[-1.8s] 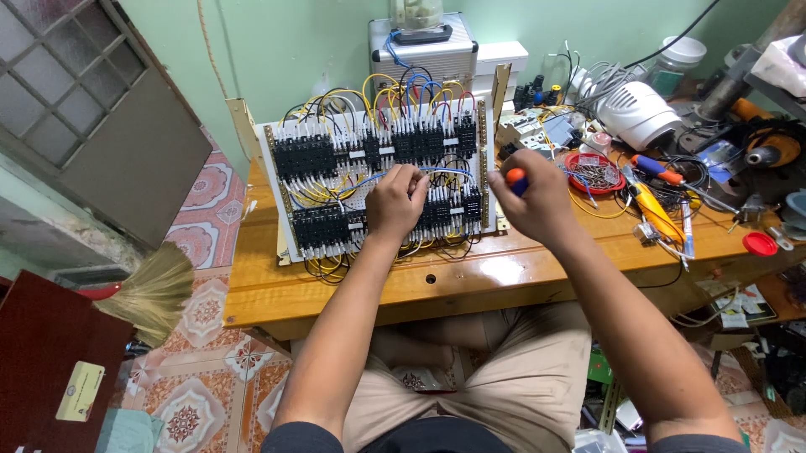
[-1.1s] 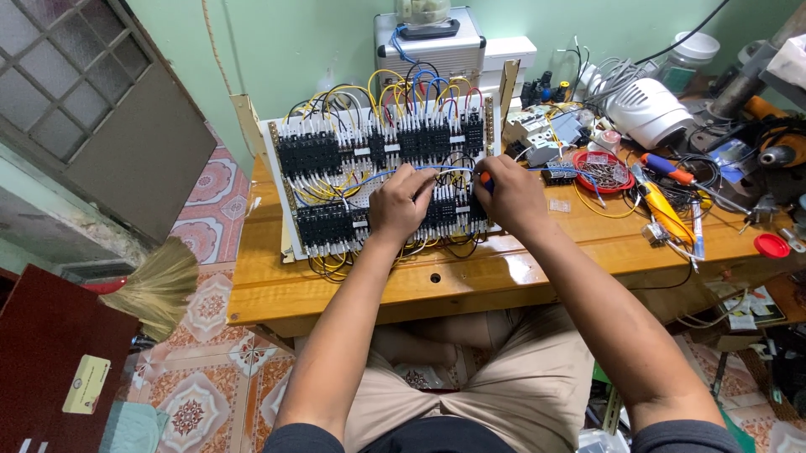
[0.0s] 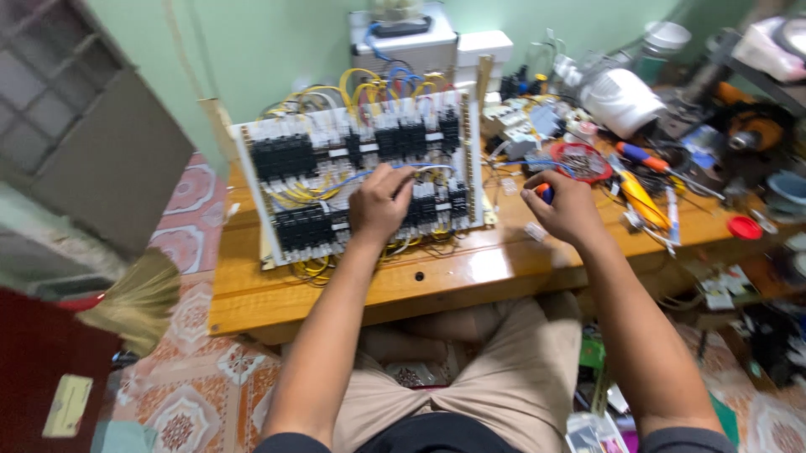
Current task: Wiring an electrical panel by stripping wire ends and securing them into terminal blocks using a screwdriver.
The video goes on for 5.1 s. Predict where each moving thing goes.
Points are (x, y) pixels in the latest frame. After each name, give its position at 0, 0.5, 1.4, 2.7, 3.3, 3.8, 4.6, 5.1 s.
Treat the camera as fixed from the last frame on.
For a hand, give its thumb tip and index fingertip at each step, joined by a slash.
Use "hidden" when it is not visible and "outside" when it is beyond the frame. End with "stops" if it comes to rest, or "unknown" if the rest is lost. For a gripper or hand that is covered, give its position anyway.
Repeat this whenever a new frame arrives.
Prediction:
blue and orange screwdriver: (545, 194) (568, 213) (507, 167) (509, 265) (511, 281) (518, 289) (513, 276) (511, 280)
black wire with white ferrule ends: hidden (540, 179) (492, 185) (447, 242) (423, 256) (419, 270) (424, 249) (423, 240)
left hand: (410, 182)/(414, 172) (412, 180)/(414, 174) (413, 180)/(416, 174) (460, 248)/(461, 248) (457, 255)/(453, 255) (468, 266)/(466, 268) (458, 252)/(457, 247) (459, 251)/(460, 247)
right hand: (527, 195)/(527, 187) (551, 218)/(555, 208) (498, 179)/(509, 177) (468, 261)/(470, 250) (471, 266)/(475, 259) (478, 277)/(484, 273) (475, 261)/(483, 253) (476, 263)/(490, 263)

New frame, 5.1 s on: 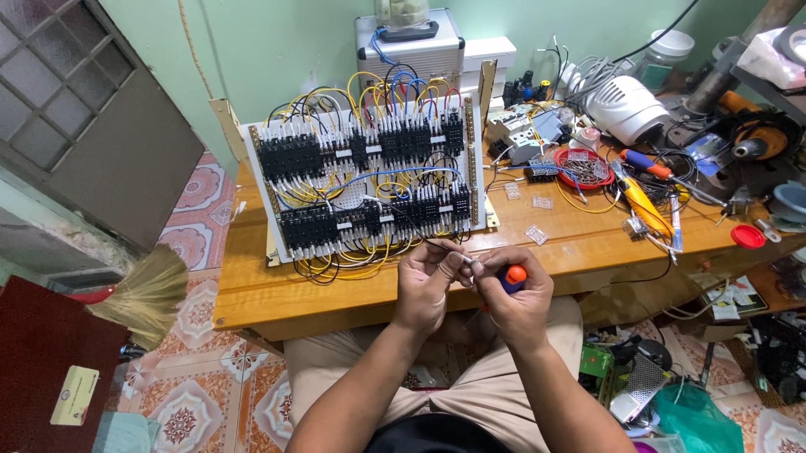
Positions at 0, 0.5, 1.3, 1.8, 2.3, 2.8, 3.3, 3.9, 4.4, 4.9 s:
blue and orange screwdriver: (511, 282) (509, 288) (506, 276) (537, 290) (557, 259) (508, 223) (493, 220) stops
black wire with white ferrule ends: (426, 240) (430, 235) (436, 223) (451, 160) (483, 155) stops
left hand: (461, 253)/(461, 249) (456, 249)/(455, 247) (450, 236)/(451, 231) (450, 167)/(449, 164) (462, 175)/(467, 173) stops
right hand: (477, 264)/(491, 265) (476, 263)/(486, 270) (486, 276)/(493, 251) (517, 295)/(516, 270) (545, 259)/(559, 252) (495, 225)/(510, 225) (484, 225)/(487, 224) (491, 225)/(479, 216) (492, 226)/(488, 219) (491, 227)/(487, 222)

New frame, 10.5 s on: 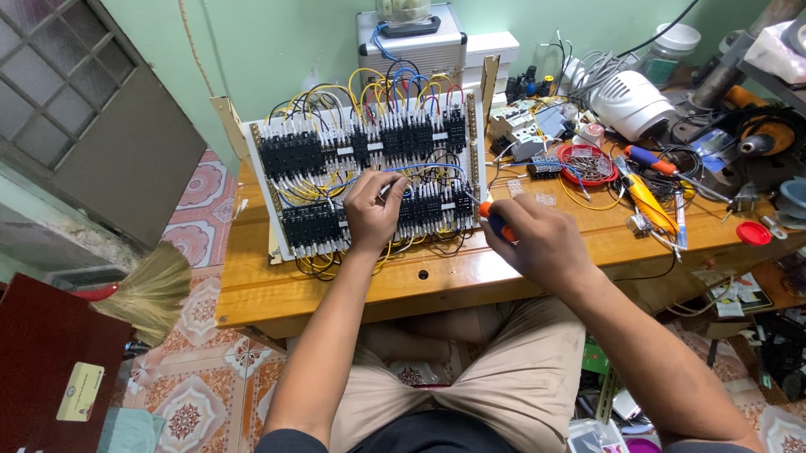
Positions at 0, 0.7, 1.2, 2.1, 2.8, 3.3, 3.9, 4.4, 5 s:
blue and orange screwdriver: (492, 218) (493, 199) (482, 212) (450, 209) (432, 185) (437, 197) stops
left hand: (403, 177)/(402, 177) (399, 193)/(404, 188) (405, 182)/(404, 177) (407, 186)/(404, 185) (395, 195)/(397, 186) (391, 193)/(393, 185) (394, 186)/(395, 188) (398, 186)/(394, 189) (389, 187)/(388, 192)
right hand: (486, 225)/(491, 213) (484, 203)/(493, 193) (473, 217)/(480, 208) (442, 212)/(449, 203) (424, 188)/(420, 166) (429, 198)/(430, 184) (432, 205)/(433, 193) stops

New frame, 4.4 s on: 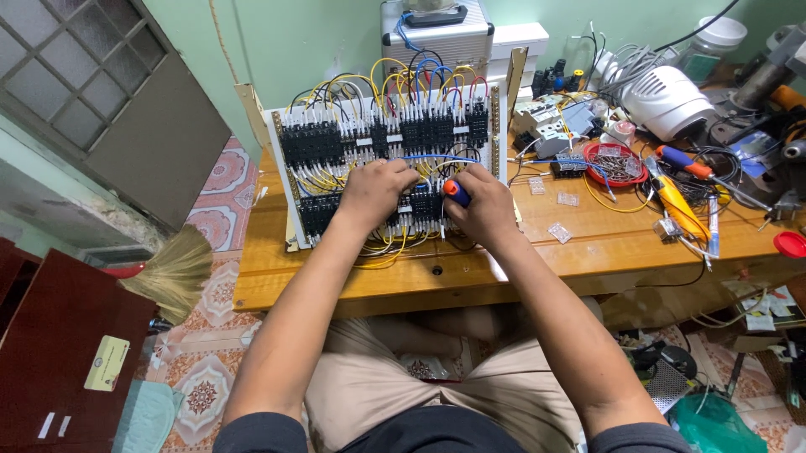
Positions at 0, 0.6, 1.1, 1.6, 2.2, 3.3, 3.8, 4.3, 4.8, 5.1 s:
blue and orange screwdriver: (456, 194) (458, 193) (459, 193) (461, 192) (473, 181) (457, 208) (457, 211) (456, 212) (475, 212) (494, 208)
left hand: (415, 178)/(411, 181) (407, 179)/(405, 184) (412, 172)/(406, 173) (421, 175)/(416, 172) (439, 188)/(443, 184) (426, 178)/(431, 174) (433, 191)/(437, 191) (437, 193)/(433, 194) (446, 203)/(443, 181) (443, 194)/(447, 194)
right hand: (446, 199)/(451, 185) (447, 198)/(453, 185) (448, 197)/(452, 185) (449, 201)/(451, 186) (455, 181)/(459, 168) (432, 206)/(434, 206) (431, 206)/(434, 205) (434, 204)/(435, 203) (449, 214)/(454, 211) (465, 210)/(467, 203)

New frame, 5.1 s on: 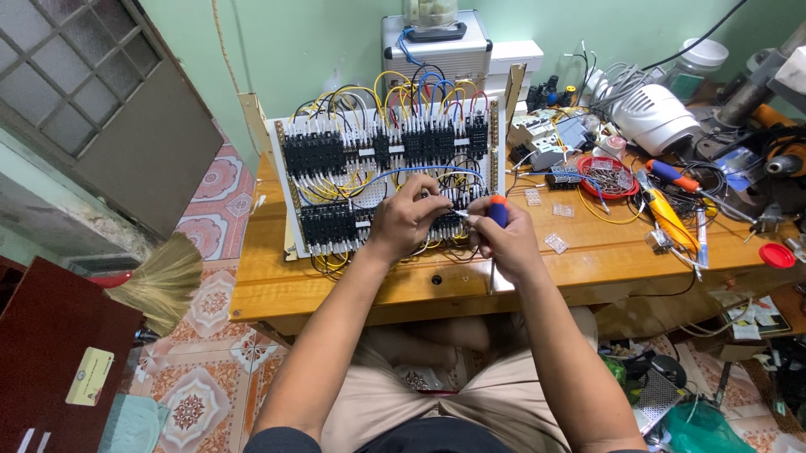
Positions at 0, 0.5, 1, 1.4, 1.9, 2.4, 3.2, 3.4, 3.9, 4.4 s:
blue and orange screwdriver: (497, 218) (509, 217) (496, 218) (504, 220) (499, 232) (495, 230) (463, 227) (460, 226) (483, 255) (505, 286)
left hand: (447, 204)/(451, 203) (464, 208)/(466, 208) (459, 209)/(463, 211) (454, 206)/(458, 208) (457, 214)/(456, 216) (457, 213)/(455, 217) (430, 199)/(432, 196) (429, 199)/(432, 194) (418, 181)/(422, 180) (417, 179)/(421, 177)
right hand: (469, 220)/(471, 213) (473, 205)/(478, 201) (472, 212)/(473, 206) (474, 212)/(475, 214) (467, 224)/(468, 221) (465, 225)/(466, 225) (435, 217)/(438, 217) (428, 219)/(432, 217) (451, 248)/(449, 247) (475, 295)/(483, 290)

